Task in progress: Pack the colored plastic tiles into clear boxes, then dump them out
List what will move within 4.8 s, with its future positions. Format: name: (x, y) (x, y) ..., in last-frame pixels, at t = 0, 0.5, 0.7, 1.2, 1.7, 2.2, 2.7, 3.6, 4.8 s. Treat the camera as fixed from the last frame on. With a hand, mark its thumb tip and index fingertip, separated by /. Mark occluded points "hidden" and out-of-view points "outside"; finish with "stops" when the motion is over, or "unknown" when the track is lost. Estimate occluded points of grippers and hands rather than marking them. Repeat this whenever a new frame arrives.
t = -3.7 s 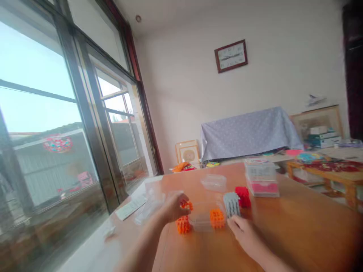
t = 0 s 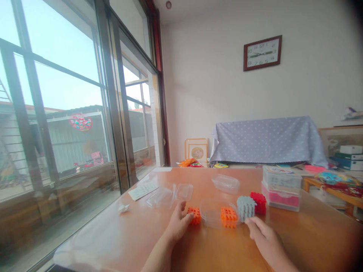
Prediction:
orange plastic tile: (194, 212) (194, 212) (194, 212) (193, 211) (206, 202) (215, 211) (218, 218) hidden (211, 220)

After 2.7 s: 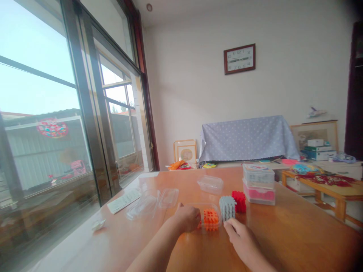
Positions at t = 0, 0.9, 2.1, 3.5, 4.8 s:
orange plastic tile: (200, 224) hidden (193, 228) stops
orange plastic tile: (176, 226) (176, 226) (176, 226) (176, 216) (194, 215)
left hand: (199, 220)/(200, 225) (208, 233)/(207, 231) (173, 221)/(177, 210) (171, 219)/(172, 216) (164, 206)/(164, 209)
right hand: (225, 224)/(230, 237) (232, 221)/(232, 233) (228, 221)/(232, 233) (211, 222)/(208, 213) (195, 227)/(197, 214)

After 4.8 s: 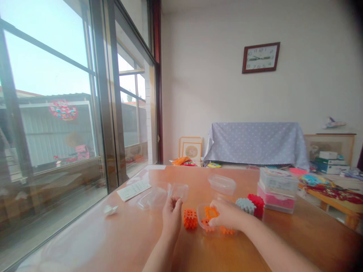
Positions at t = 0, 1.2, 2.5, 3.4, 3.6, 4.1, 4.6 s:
orange plastic tile: (212, 213) (208, 221) hidden hidden hidden hidden hidden
orange plastic tile: (190, 215) (187, 210) (209, 214) (207, 219) (207, 219) (207, 219) hidden
orange plastic tile: hidden hidden (190, 216) (190, 216) (191, 216) (189, 210) (196, 209)
left hand: (182, 200)/(181, 203) (186, 218)/(186, 205) (186, 218)/(189, 207) (188, 225)/(190, 211) (189, 225)/(191, 211) (186, 216)/(187, 205) (196, 216)/(194, 202)
right hand: (213, 225)/(214, 212) (209, 207)/(206, 205) (215, 225)/(209, 212) (215, 213)/(211, 213) (219, 205)/(213, 204) (216, 202)/(211, 198) (203, 218)/(194, 209)

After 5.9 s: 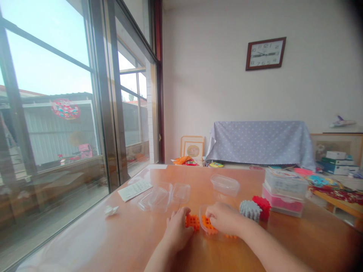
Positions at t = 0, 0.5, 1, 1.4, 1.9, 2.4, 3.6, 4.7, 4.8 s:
orange plastic tile: (192, 221) (195, 209) (212, 212) (209, 221) (207, 220) (208, 221) (210, 222) hidden hidden
orange plastic tile: hidden (193, 222) (193, 222) (193, 222) (192, 222) (191, 220) (210, 209) (208, 219) (209, 220)
orange plastic tile: hidden hidden hidden hidden hidden hidden (193, 224) (187, 212) (189, 207)
left hand: (188, 230)/(191, 214) (193, 218)/(193, 203) (188, 212)/(186, 200) (188, 222)/(189, 209) (192, 232)/(190, 217) (190, 228)/(190, 215) (186, 213)/(185, 201) (187, 218)/(187, 205) (189, 214)/(186, 201)
right hand: (214, 221)/(213, 225) (206, 217)/(196, 203) (222, 219)/(213, 212) (219, 220)/(209, 213) (214, 222)/(216, 229) (212, 215)/(210, 219) (219, 217)/(214, 209) (213, 214)/(206, 209) (211, 215)/(204, 205)

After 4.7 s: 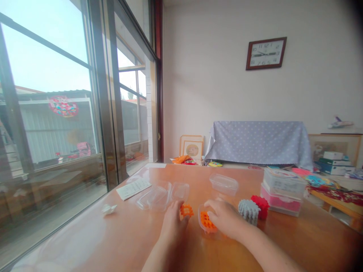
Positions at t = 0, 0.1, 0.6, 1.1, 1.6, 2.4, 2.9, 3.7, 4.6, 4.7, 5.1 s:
orange plastic tile: (186, 211) (188, 206) (201, 211) (208, 217) stops
clear plastic lid: (180, 192) (180, 192) (180, 192) (180, 192) (180, 192) (180, 192) (180, 192) (180, 193) (188, 182) (192, 181) (218, 206)
left hand: (186, 218)/(186, 204) (188, 213)/(185, 200) (199, 219)/(194, 199) (195, 220)/(197, 210) (203, 223)/(207, 220) (223, 224)/(220, 226) (214, 224)/(212, 218) (183, 206)/(186, 204) (187, 193)/(189, 196) (190, 192)/(192, 197) (206, 224)/(208, 229)
right hand: (212, 213)/(205, 208) (210, 214)/(203, 204) (208, 220)/(203, 213) (216, 219)/(210, 214) (241, 215)/(238, 217) (245, 218)/(246, 226) (244, 220)/(248, 231) (245, 218)/(246, 227) (245, 216)/(246, 226) (246, 215)/(247, 226) (256, 212)/(250, 222)

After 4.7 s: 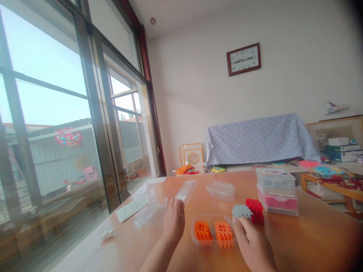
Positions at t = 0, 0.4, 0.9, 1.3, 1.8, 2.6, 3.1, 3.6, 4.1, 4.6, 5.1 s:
clear plastic lid: (185, 193) (207, 217) (213, 221) (213, 225) (213, 227) (210, 229) (211, 227) (211, 229) (210, 223) (208, 220) (210, 222)
left hand: (181, 206)/(184, 210) (191, 237)/(194, 243) (192, 238)/(197, 242) (190, 235)/(195, 239) (189, 226)/(188, 228) (190, 227)/(187, 230) (190, 227)/(184, 236) (189, 231)/(186, 235) (189, 228)/(184, 232) (180, 220)/(183, 227) (185, 220)/(185, 230)
right hand: (235, 223)/(239, 235) (242, 218)/(240, 230) (237, 223)/(236, 230) (236, 227)/(237, 236) (235, 227)/(239, 237) (230, 226)/(235, 237) (231, 227)/(232, 234) (232, 229)/(231, 234) (232, 226)/(231, 228) (236, 224)/(229, 225) (236, 220)/(229, 217)

